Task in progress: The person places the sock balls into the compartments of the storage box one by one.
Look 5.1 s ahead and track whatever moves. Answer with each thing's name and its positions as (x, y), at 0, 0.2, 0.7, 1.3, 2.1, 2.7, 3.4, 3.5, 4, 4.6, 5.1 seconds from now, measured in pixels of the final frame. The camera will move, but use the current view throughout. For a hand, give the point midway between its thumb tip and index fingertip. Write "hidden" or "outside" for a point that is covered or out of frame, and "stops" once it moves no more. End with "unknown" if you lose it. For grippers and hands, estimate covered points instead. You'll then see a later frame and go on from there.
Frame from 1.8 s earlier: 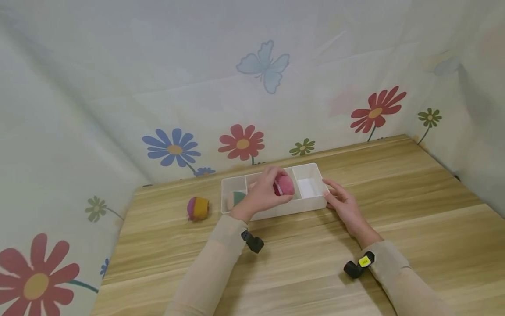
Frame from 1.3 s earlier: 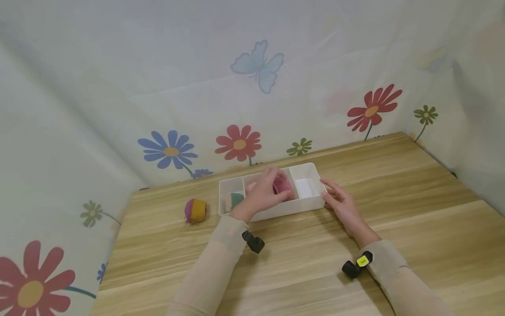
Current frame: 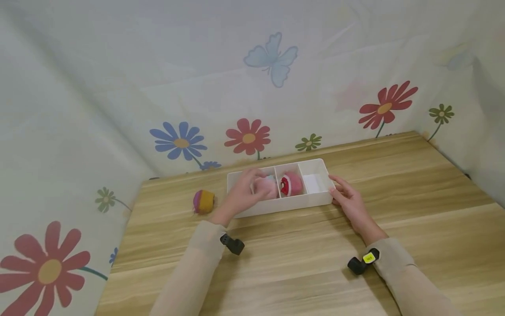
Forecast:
yellow and purple sock ball: (204, 202) (204, 202) (204, 202) (204, 202) (204, 202) (203, 199) (204, 200) (204, 202) (206, 203) (204, 196) (208, 190)
left hand: (263, 182) (258, 182) (243, 183) (227, 185) (210, 190) (206, 194) (208, 198) (208, 199) (208, 201) (208, 194) (211, 188)

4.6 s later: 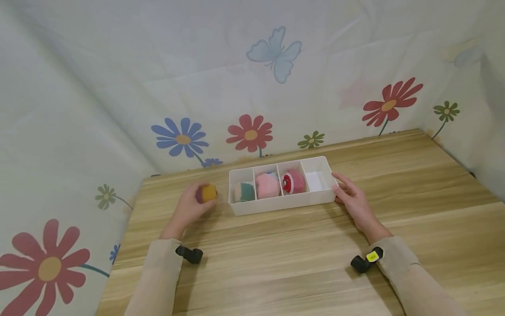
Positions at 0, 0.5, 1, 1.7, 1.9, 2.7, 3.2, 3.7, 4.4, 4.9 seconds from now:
yellow and purple sock ball: (206, 193) (210, 187) (215, 183) (229, 179) (233, 178) (247, 175) (256, 174) (268, 173) (282, 170) (296, 170)
left hand: (209, 191) (212, 186) (218, 182) (231, 178) (235, 177) (250, 174) (259, 172) (271, 171) (284, 168) (297, 167)

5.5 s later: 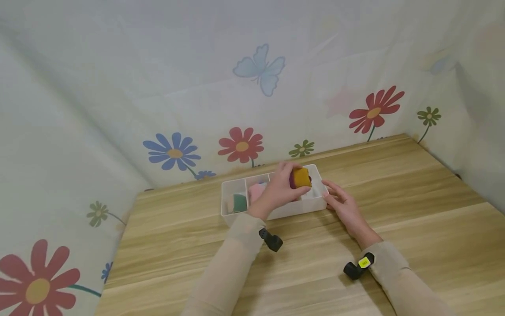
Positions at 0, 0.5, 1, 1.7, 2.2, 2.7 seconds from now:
yellow and purple sock ball: (300, 178) (309, 178) (312, 187) stops
left hand: (299, 176) (307, 177) (307, 175) (299, 177) (286, 180) (274, 184)

